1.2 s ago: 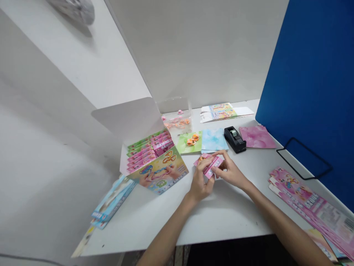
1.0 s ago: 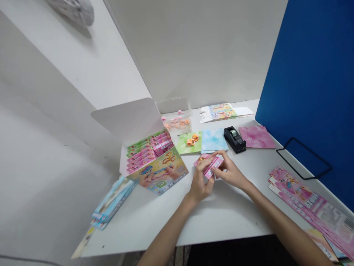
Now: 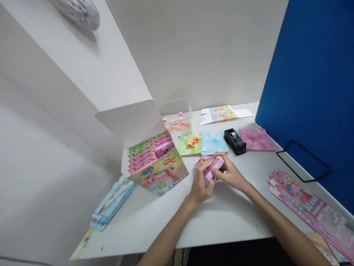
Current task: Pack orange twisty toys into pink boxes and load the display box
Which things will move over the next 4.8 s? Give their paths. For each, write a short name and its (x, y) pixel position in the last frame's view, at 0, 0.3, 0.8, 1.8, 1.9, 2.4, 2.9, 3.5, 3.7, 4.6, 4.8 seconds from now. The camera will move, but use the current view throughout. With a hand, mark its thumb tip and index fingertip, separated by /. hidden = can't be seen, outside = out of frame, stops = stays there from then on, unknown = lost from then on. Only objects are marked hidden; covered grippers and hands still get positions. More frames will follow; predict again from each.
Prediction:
pink toy box: (211, 168) (211, 168) (211, 167) (209, 167) (208, 170) (208, 157) (212, 157) (214, 157) stops
left hand: (213, 176)/(212, 163) (213, 177)/(212, 163) (213, 177)/(212, 163) (198, 168)/(195, 156) (194, 163)/(191, 156) (206, 160)/(193, 151) (213, 165)/(206, 154) (214, 166)/(209, 156) stops
right hand: (211, 170)/(212, 160) (211, 170)/(212, 160) (211, 170)/(212, 160) (219, 167)/(209, 156) (219, 171)/(207, 160) (216, 173)/(215, 149) (239, 148)/(245, 141) (235, 151)/(241, 148) (236, 151)/(242, 148) (240, 147)/(240, 150) (239, 147)/(239, 150)

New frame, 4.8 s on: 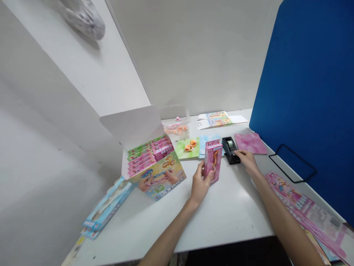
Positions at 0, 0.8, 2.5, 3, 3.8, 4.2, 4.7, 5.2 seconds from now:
pink toy box: (213, 161) (214, 162) (214, 161) (209, 162) (198, 166) (200, 168) stops
left hand: (212, 170)/(208, 160) (213, 171)/(209, 161) (213, 170)/(209, 161) (208, 168)/(203, 163) (204, 167)/(203, 164) (205, 169)/(207, 166) stops
right hand: (235, 151)/(234, 153) (239, 147)/(240, 152) (232, 154)/(237, 156) (223, 155)/(224, 156) (218, 164)/(219, 165) (215, 163)/(216, 164) stops

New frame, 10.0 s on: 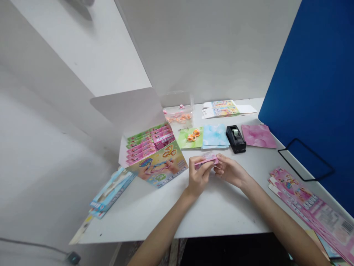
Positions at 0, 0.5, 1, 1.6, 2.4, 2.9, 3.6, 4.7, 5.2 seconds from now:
right hand: (216, 156)/(219, 161) (218, 152)/(218, 157) (213, 164)/(214, 158) (216, 162)/(212, 158) (216, 161)/(212, 159) (215, 159)/(215, 159) (214, 158)/(214, 157) (216, 160)/(216, 159) (214, 160)/(216, 159)

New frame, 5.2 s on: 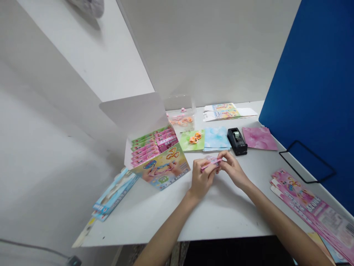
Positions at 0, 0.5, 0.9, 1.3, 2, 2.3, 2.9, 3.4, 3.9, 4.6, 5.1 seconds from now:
pink toy box: (212, 163) (213, 163) (213, 164) (212, 164) (211, 165) (206, 165) (209, 175) (214, 189) (212, 193) (215, 187) (210, 157)
left hand: (213, 167)/(216, 165) (215, 168)/(217, 167) (215, 168)/(217, 166) (215, 168)/(217, 167) (215, 168)/(216, 166) (211, 167)/(208, 163) (200, 156)/(197, 148) (214, 160)/(215, 158) (215, 161)/(213, 153) (215, 164)/(208, 149) (211, 161)/(209, 153)
right hand: (217, 162)/(219, 161) (218, 162)/(220, 161) (219, 166)/(220, 162) (218, 163)/(220, 162) (218, 164)/(219, 162) (217, 167)/(215, 161) (212, 178)/(207, 153) (217, 161)/(215, 154) (219, 161)/(221, 163) (226, 156)/(221, 159) (247, 141)/(245, 142)

